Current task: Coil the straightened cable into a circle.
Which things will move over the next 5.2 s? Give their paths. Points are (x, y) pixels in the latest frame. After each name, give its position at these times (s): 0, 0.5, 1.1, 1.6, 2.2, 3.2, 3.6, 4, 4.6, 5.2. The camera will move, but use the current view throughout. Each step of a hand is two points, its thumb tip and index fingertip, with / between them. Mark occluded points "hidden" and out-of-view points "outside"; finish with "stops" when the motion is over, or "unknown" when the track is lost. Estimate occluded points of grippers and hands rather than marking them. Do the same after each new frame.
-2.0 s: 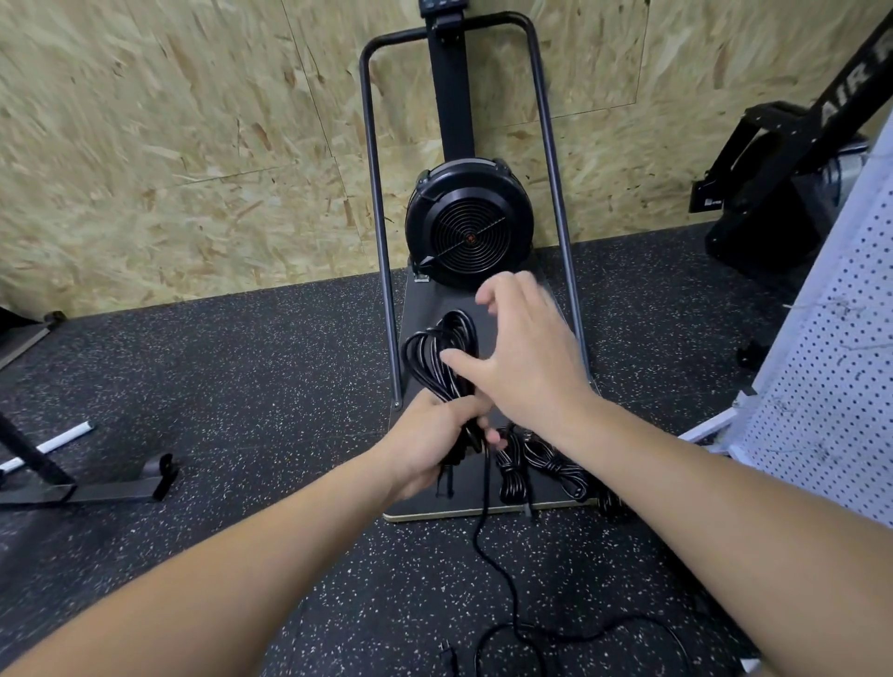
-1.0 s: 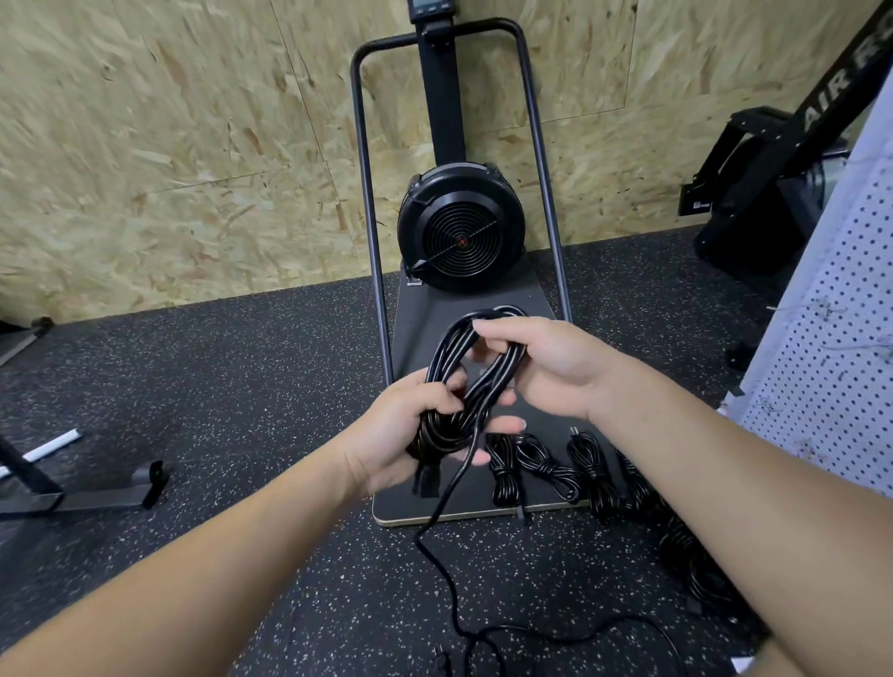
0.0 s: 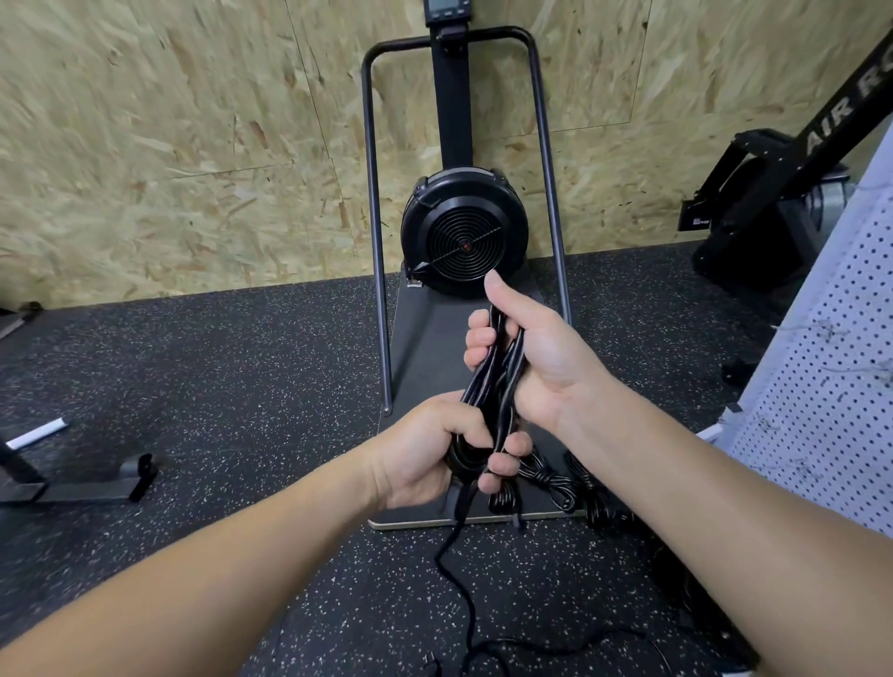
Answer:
long black power cable: (488, 394) (483, 399) (446, 358) (376, 339) (440, 379) (440, 376) (436, 360) (373, 327) (425, 383) (438, 382)
left hand: (494, 454)/(527, 418) (514, 439)/(538, 430) (482, 369)/(489, 385) (411, 340)/(410, 348) (458, 356)/(460, 398) (471, 405)/(485, 395) (469, 376)/(477, 390) (409, 331)/(407, 347) (456, 388)/(446, 412) (471, 417)/(465, 411)
right hand: (479, 281)/(487, 313) (473, 306)/(448, 340) (477, 349)/(459, 388) (412, 470)/(422, 457) (465, 371)/(479, 369) (480, 356)/(475, 370) (476, 354)/(469, 340) (456, 449)/(467, 436) (461, 373)/(504, 400) (472, 340)/(475, 357)

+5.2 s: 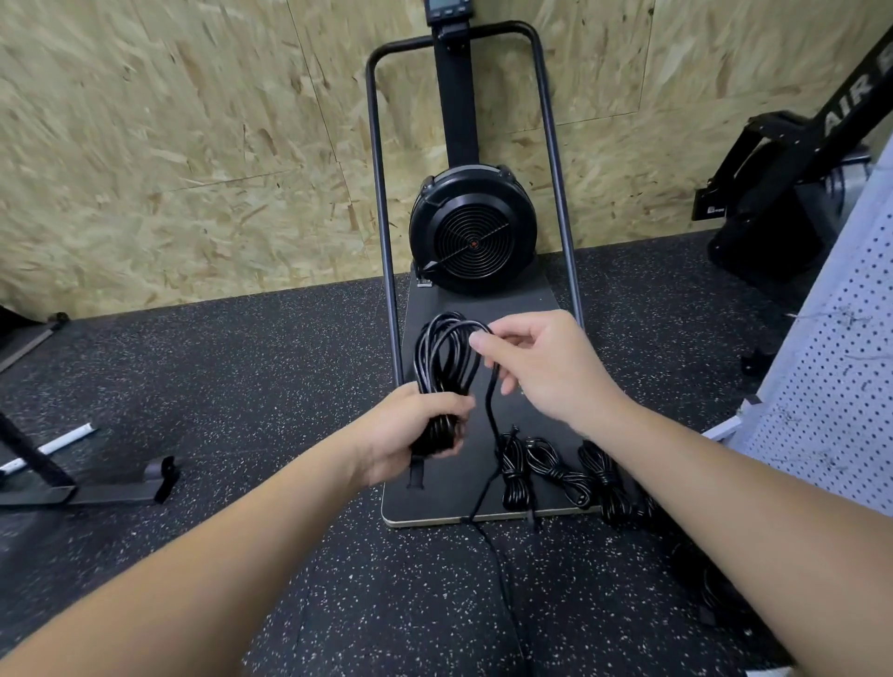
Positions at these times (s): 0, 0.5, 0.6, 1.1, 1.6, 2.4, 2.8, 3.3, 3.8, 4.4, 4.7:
long black power cable: (444, 380) (450, 372) (433, 357) (392, 348) (385, 346) (412, 361) (457, 383) (460, 397) (534, 488) (436, 378) (454, 411)
left hand: (478, 413)/(472, 408) (485, 397)/(483, 398) (470, 374)/(470, 377) (431, 357)/(430, 364) (420, 356)/(418, 366) (443, 368)/(437, 380) (494, 408)/(496, 409) (481, 428)/(468, 435) (504, 521)/(492, 515) (424, 427)/(409, 392) (462, 451)/(437, 438)
right hand: (476, 336)/(479, 353) (495, 309)/(495, 315) (503, 363)/(488, 339) (481, 403)/(494, 416) (474, 386)/(485, 396) (497, 371)/(506, 377) (489, 324)/(492, 352) (495, 307)/(489, 322) (484, 385)/(503, 398) (457, 452)/(473, 476) (454, 429)/(467, 445)

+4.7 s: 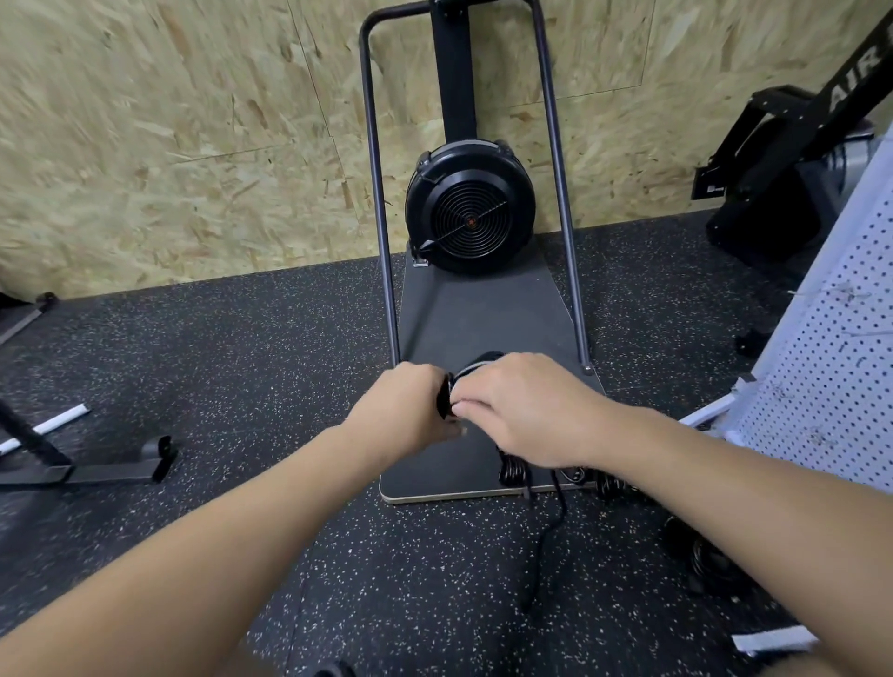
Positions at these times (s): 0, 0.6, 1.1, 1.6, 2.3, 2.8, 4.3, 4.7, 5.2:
long black power cable: (455, 387) (513, 404) (433, 348) (511, 442) (434, 346) (497, 435) (519, 430) (508, 392) (472, 349)
left hand: (463, 426)/(438, 413) (499, 436)/(517, 380) (431, 385)/(415, 385) (506, 469)/(475, 439) (434, 384)/(417, 363) (496, 459)/(474, 420) (518, 450)/(502, 403) (526, 436)/(506, 387) (492, 382)/(459, 332)
right hand: (455, 403)/(468, 420) (539, 385)/(538, 387) (487, 408)/(521, 424) (492, 386)/(516, 394) (481, 416)/(514, 432) (477, 392)/(498, 404) (493, 348)/(522, 378) (507, 341)/(541, 366) (487, 370)/(483, 358)

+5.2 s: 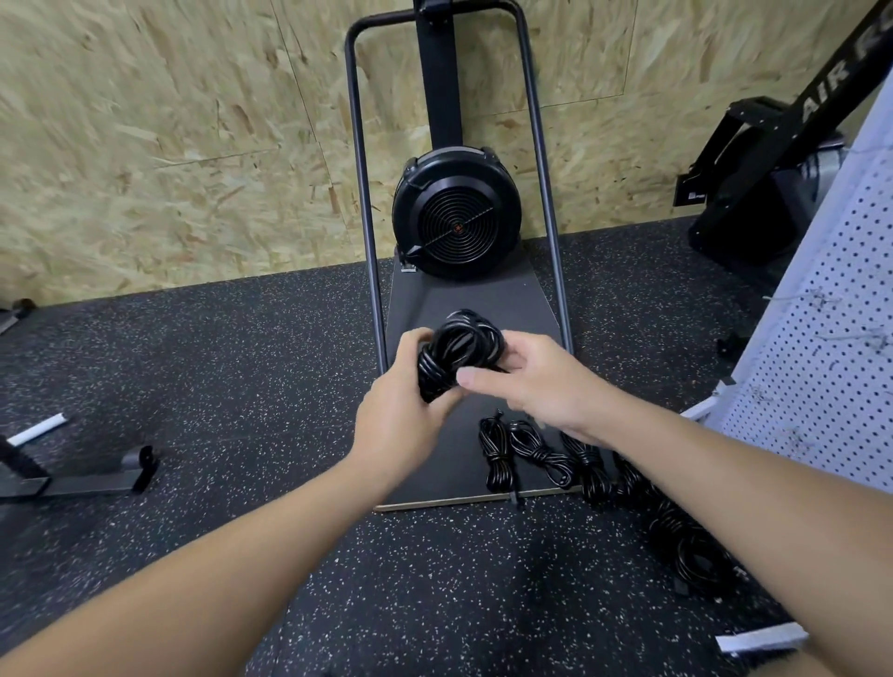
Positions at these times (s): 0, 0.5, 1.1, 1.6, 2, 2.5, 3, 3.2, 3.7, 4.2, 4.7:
long black power cable: (453, 356) (461, 408) (432, 393) (448, 412) (457, 407) (448, 406) (463, 412) (471, 414) (468, 411) (482, 400) (491, 395)
left hand: (473, 388)/(441, 339) (469, 369)/(468, 377) (435, 345)/(429, 369) (462, 373)/(469, 379) (442, 356)/(471, 369) (454, 349)/(460, 373) (463, 370)/(471, 366) (468, 385)/(477, 366) (443, 377)/(456, 374) (456, 374)/(436, 376) (467, 364)/(459, 366)
right hand: (468, 377)/(464, 365) (475, 359)/(515, 391) (472, 363)/(465, 364) (455, 378)/(471, 390) (456, 382)/(498, 389) (459, 370)/(483, 398) (479, 378)/(502, 396) (484, 376)/(512, 395) (484, 372)/(509, 387) (491, 371)/(473, 363) (469, 336)/(479, 357)

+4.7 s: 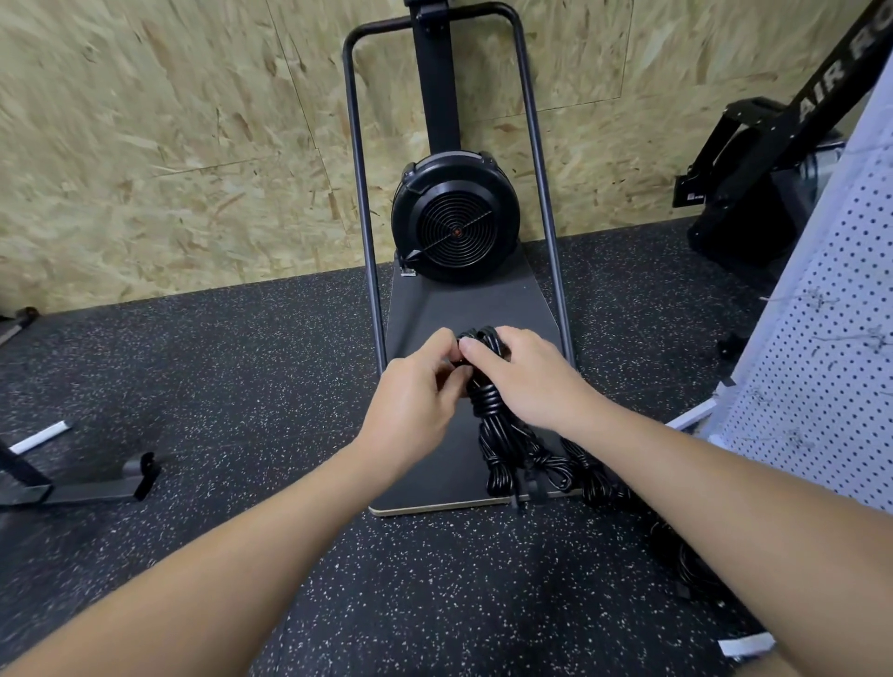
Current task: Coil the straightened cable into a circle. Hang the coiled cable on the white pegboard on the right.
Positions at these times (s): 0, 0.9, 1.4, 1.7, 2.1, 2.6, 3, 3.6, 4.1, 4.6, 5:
long black power cable: (488, 399) (479, 395) (471, 393) (475, 389) (479, 393) (459, 399) (466, 425) (487, 426) (480, 382) (500, 491) (562, 474)
left hand: (464, 369)/(455, 371) (468, 350)/(469, 346) (447, 357)/(450, 335) (461, 349)/(463, 335) (463, 351)/(473, 361) (448, 351)/(472, 362) (450, 346)/(496, 401) (474, 360)/(498, 371) (500, 400)/(489, 370) (490, 522)/(507, 495) (567, 500)/(579, 480)
right hand: (466, 340)/(476, 361) (464, 341)/(458, 342) (459, 342)/(467, 327) (478, 337)/(469, 329) (477, 343)/(465, 334) (453, 362)/(454, 345) (453, 375)/(466, 370) (465, 314)/(487, 358) (510, 347)/(489, 359) (505, 512)/(507, 484) (577, 501)/(577, 470)

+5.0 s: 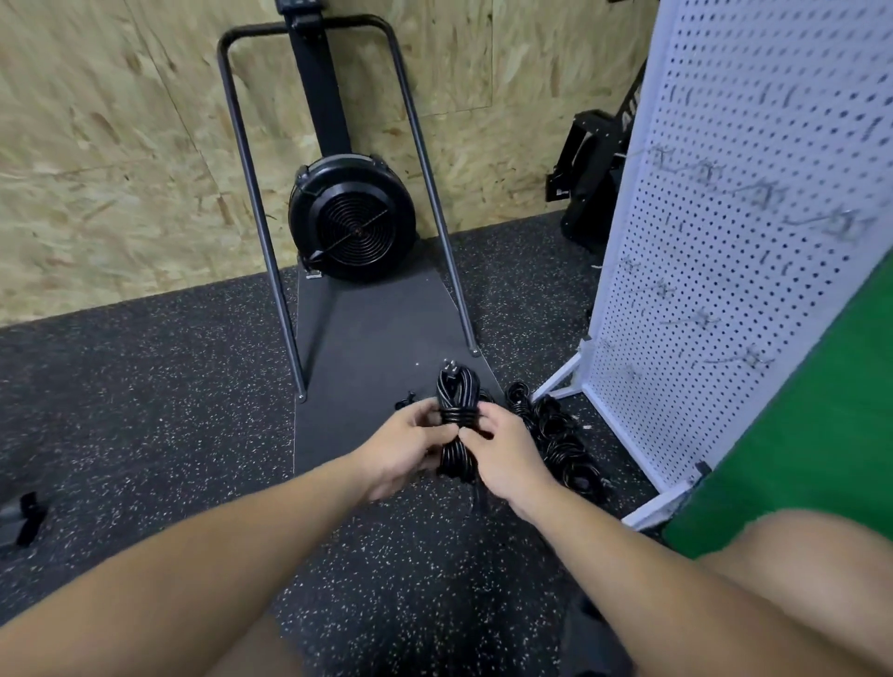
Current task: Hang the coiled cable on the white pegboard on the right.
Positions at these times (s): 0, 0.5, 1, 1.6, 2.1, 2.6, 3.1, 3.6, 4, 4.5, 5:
long black power cable: (459, 419) (549, 376) (584, 253) (614, 194) (636, 201) (634, 193) stops
bundled black power cable: (494, 424) (494, 424) (494, 424) (494, 424) (494, 424) (494, 424) (494, 424) (490, 416) (501, 405) (557, 298) (630, 228)
left hand: (458, 431)/(467, 415) (558, 392)/(567, 355) (574, 233)/(588, 219) (596, 177)/(614, 163) (614, 182)/(636, 168) (526, 311)/(530, 302) (483, 402)/(479, 399) (483, 416)/(484, 405) (486, 406)/(484, 389) (551, 293)/(563, 297) (622, 225)/(629, 208)
right hand: (465, 430)/(465, 408) (565, 389)/(558, 364) (586, 255)/(586, 229) (606, 191)/(611, 166) (619, 202)/(640, 177) (538, 320)/(541, 317) (500, 408)/(500, 400) (491, 430)/(500, 424) (499, 415)/(504, 400) (553, 309)/(565, 283) (647, 227)/(637, 211)

